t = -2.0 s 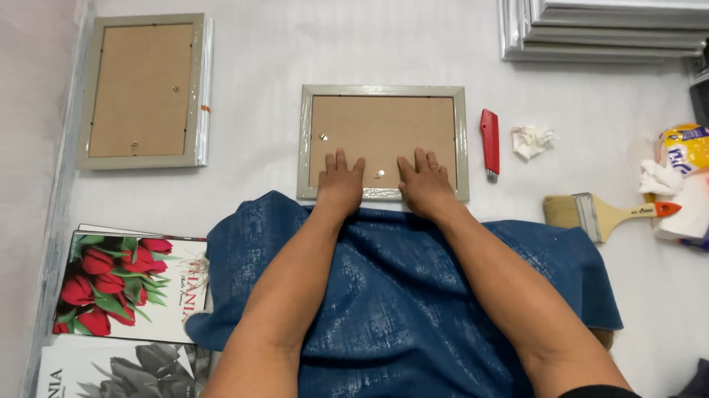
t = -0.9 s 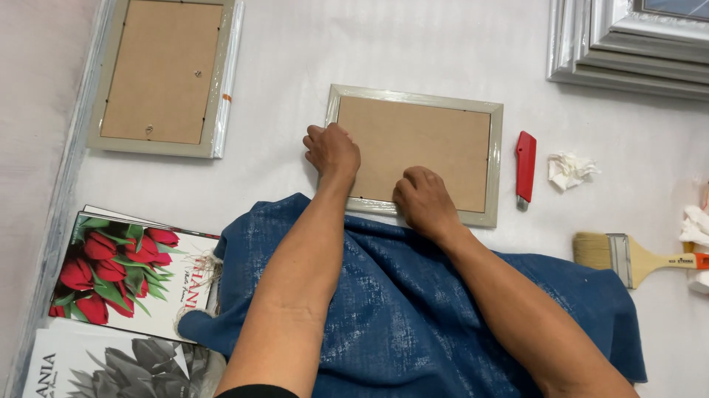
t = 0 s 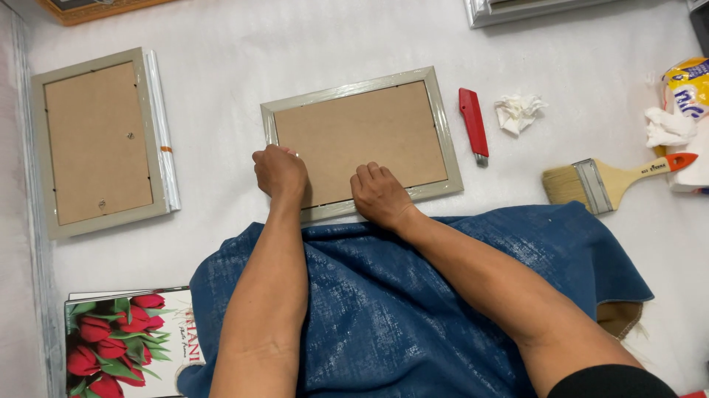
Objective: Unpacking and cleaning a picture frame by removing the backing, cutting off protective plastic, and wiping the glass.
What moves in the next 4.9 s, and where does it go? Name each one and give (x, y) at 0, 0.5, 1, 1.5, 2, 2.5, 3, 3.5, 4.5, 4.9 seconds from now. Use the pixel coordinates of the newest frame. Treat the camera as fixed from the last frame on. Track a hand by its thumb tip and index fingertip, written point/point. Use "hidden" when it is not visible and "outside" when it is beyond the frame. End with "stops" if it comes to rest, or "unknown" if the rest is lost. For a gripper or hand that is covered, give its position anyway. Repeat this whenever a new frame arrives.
gray picture frame: (361, 145) (361, 145) (361, 145) (361, 145) (361, 145) (361, 145) (361, 145) (377, 153) (363, 170) (363, 170)
brown backing board: (360, 144) (367, 148) (367, 152) (354, 149) (350, 148) (355, 151) (356, 150) (657, 124) (623, 305) (667, 304)
left hand: (290, 157)/(288, 158) (298, 172)/(285, 171) (310, 200)/(284, 195) (286, 191)/(284, 195) (277, 180)/(286, 184) (287, 186)/(287, 189) (293, 182)/(285, 184) (302, 159)/(315, 169) (612, 316)/(586, 297) (601, 272)/(615, 257)
right hand: (358, 183)/(362, 183) (364, 183)/(369, 185) (365, 184)/(369, 188) (405, 171)/(432, 144) (398, 169)/(426, 141) (421, 155)/(429, 145) (430, 148)/(435, 143) (658, 231)/(674, 203) (646, 378)/(651, 382) (635, 305)/(654, 296)

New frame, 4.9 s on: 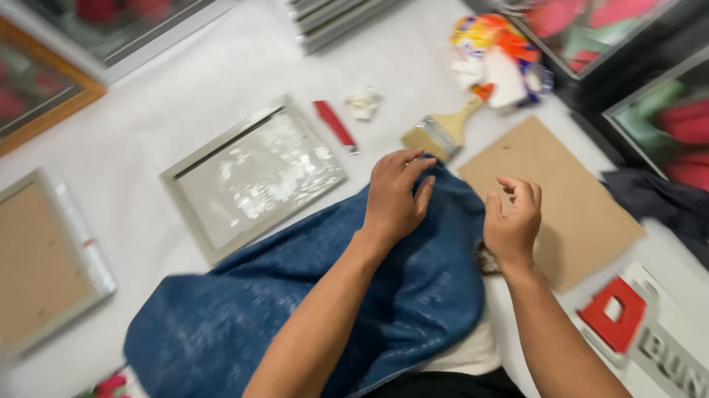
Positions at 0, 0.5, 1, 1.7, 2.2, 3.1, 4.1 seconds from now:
gray picture frame: (255, 178) (252, 165) (244, 170) (242, 167) (236, 163) (214, 139) (228, 145)
left hand: (432, 178)/(432, 160) (205, 230)/(201, 237) (209, 226)/(186, 225) (206, 223)/(183, 227) (281, 212)/(288, 220) (192, 184)/(190, 199) (222, 219)/(220, 224)
right hand: (489, 195)/(497, 180) (311, 144)/(326, 127) (307, 164)/(327, 136) (307, 157)/(326, 132) (261, 146)/(257, 130) (251, 91)/(262, 81) (271, 152)/(299, 134)

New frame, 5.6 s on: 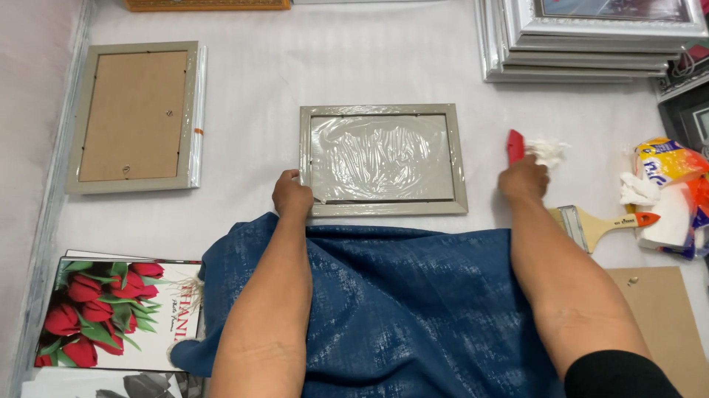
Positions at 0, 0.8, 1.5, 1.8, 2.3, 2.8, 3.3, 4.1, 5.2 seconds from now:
gray picture frame: (382, 159) (380, 168) (375, 169) (375, 169) (375, 169) (375, 169) (375, 169) (362, 169) (362, 176)
clear plastic film: (381, 158) (381, 158) (379, 168) (382, 163) (382, 166) (379, 164) (372, 96) (360, 74) (360, 74)
red utility knife: (515, 153) (517, 173) stops
left hand: (301, 190)/(296, 176) (311, 194)/(300, 185) (321, 193)/(314, 191) (326, 178)/(313, 176) (319, 199)/(319, 204) (323, 187)/(326, 194) (327, 51)/(335, 62) (285, 201)/(276, 197) (298, 203)/(278, 198)
right hand: (511, 174)/(528, 167) (451, 191)/(468, 186) (429, 191)/(436, 190) (435, 177)/(444, 176) (447, 198)/(449, 201) (440, 190)/(443, 194) (433, 61)/(426, 66) (442, 192)/(448, 192) (427, 204)/(449, 200)

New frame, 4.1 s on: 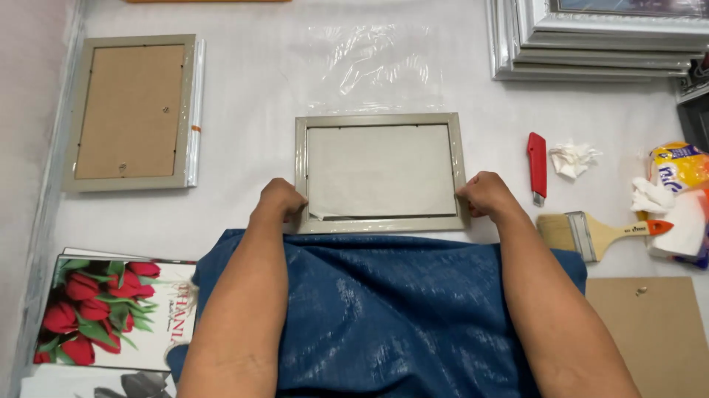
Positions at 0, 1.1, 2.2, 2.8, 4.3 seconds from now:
left hand: (301, 207)/(291, 203) (314, 208)/(293, 204) (311, 205)/(290, 197) (341, 206)/(322, 177) (302, 172)/(307, 175)
right hand: (461, 193)/(466, 192) (446, 206)/(467, 201) (447, 201)/(467, 197) (417, 208)/(435, 179) (456, 187)/(459, 186)

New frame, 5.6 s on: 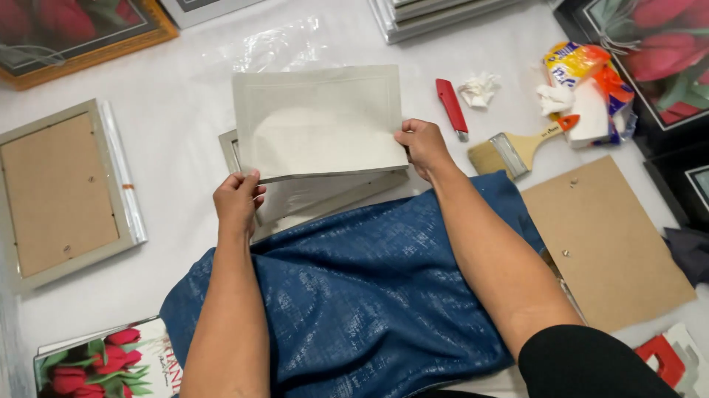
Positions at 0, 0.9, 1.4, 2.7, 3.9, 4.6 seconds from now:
off-white paper insert: (321, 122) (684, 325) outside outside outside hidden
left hand: (255, 174)/(255, 177) (237, 180)/(246, 182) (242, 186)/(251, 188) outside/(659, 392) (613, 282)/(598, 264) (289, 165)/(281, 156)
right hand: (397, 134)/(401, 131) outside outside outside (654, 266)/(663, 250) (381, 147)/(381, 129)

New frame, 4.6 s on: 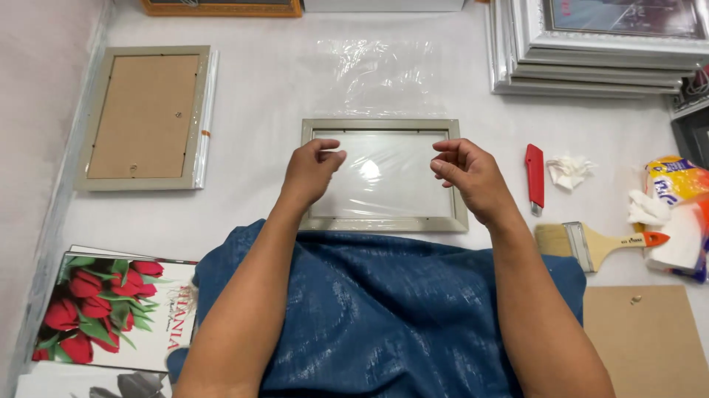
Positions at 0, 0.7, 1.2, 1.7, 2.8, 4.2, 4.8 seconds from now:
gray picture frame: (383, 175) (367, 156) (367, 153) (365, 152) (364, 151) stops
wooden paintbrush with orange tip: (595, 245) (595, 245) (595, 245) (595, 245) (564, 189) (297, 91) (381, 86)
left hand: (342, 158)/(335, 147) (303, 171)/(283, 162) (305, 169)/(285, 158) (306, 168)/(285, 157) (295, 168)/(290, 162) (298, 169)/(295, 163) (298, 165)/(296, 157)
right hand: (432, 163)/(435, 146) (430, 159)/(455, 148) (429, 159)/(454, 145) (429, 158)/(453, 144) (550, 182)/(628, 201) (339, 104)/(350, 95) (437, 95)/(442, 77)

